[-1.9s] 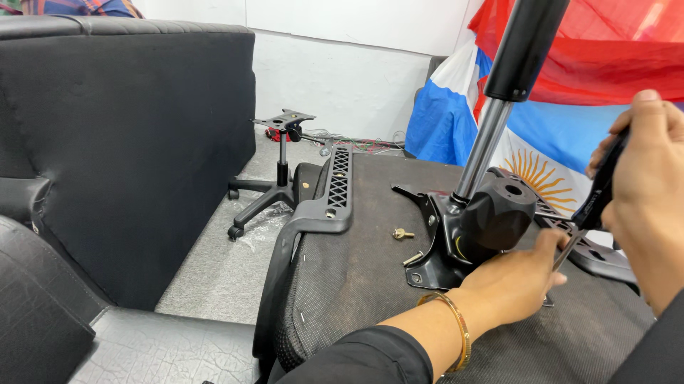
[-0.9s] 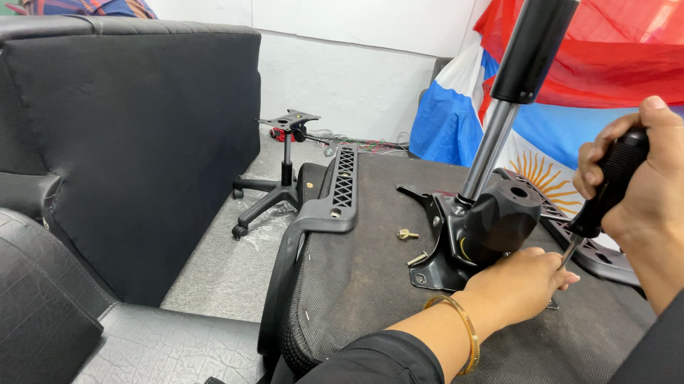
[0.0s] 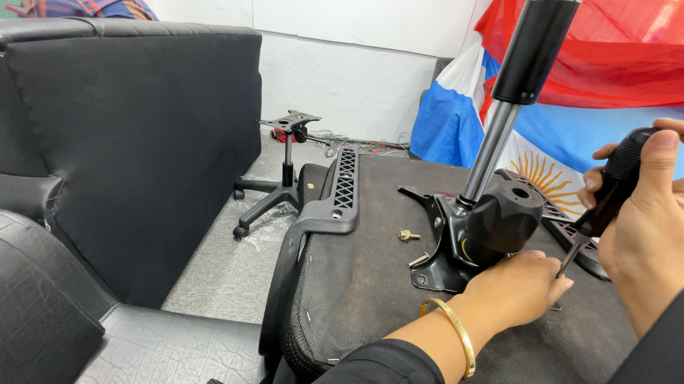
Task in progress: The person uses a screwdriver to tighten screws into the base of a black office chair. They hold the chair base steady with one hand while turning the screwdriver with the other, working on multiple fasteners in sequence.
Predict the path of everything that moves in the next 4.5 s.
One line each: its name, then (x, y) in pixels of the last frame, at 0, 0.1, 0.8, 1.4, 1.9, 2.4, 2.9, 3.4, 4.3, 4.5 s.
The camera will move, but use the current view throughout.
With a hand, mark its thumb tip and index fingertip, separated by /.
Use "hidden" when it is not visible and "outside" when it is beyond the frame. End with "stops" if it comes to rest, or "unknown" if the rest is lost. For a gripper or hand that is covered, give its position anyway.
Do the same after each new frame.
black-handled screwdriver: (597, 215) (595, 215) (591, 215) (577, 215) (581, 223) (575, 229) (583, 224) (575, 202) (595, 204) (584, 203)
left hand: (570, 285)/(551, 283) (570, 284)/(549, 283) (564, 313)/(539, 294) (411, 146)/(413, 186) (418, 190)/(425, 214) (399, 197)/(406, 215) (402, 193)/(409, 211) (424, 181)/(431, 197) (426, 187)/(432, 203) (426, 187)/(432, 203)
right hand: (666, 144)/(655, 131) (622, 150)/(650, 134) (616, 143)/(633, 130) (588, 147)/(614, 126) (599, 153)/(625, 136) (602, 161)/(608, 140) (624, 153)/(607, 135) (592, 119)/(587, 111) (619, 124)/(633, 140) (621, 118)/(601, 123)

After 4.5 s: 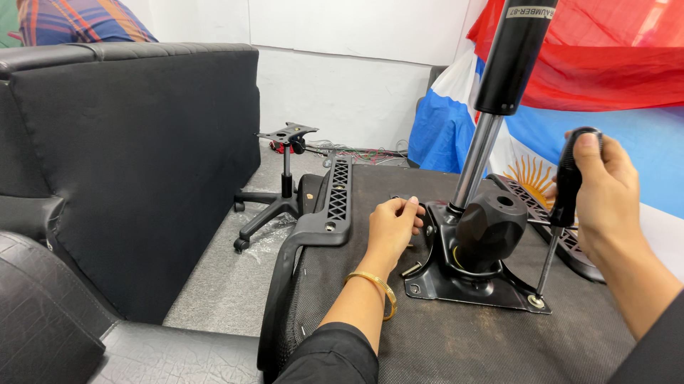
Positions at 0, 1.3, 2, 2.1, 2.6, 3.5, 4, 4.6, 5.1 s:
right hand: (591, 133)/(575, 137) (570, 145)/(599, 153) (572, 134)/(572, 131) (559, 133)/(570, 135) (581, 136)/(573, 129) (551, 147)/(573, 126) (559, 144)/(576, 125) (562, 143)/(577, 124) (562, 149)/(576, 129)

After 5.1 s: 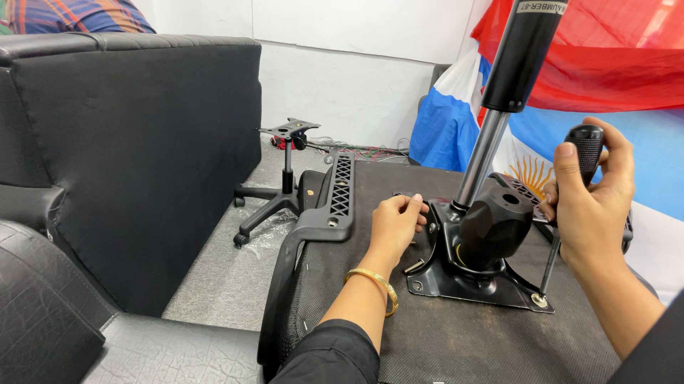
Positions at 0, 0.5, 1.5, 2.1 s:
right hand: (570, 148)/(584, 128) (582, 145)/(586, 132) (599, 144)/(599, 144) (605, 149)/(599, 159)

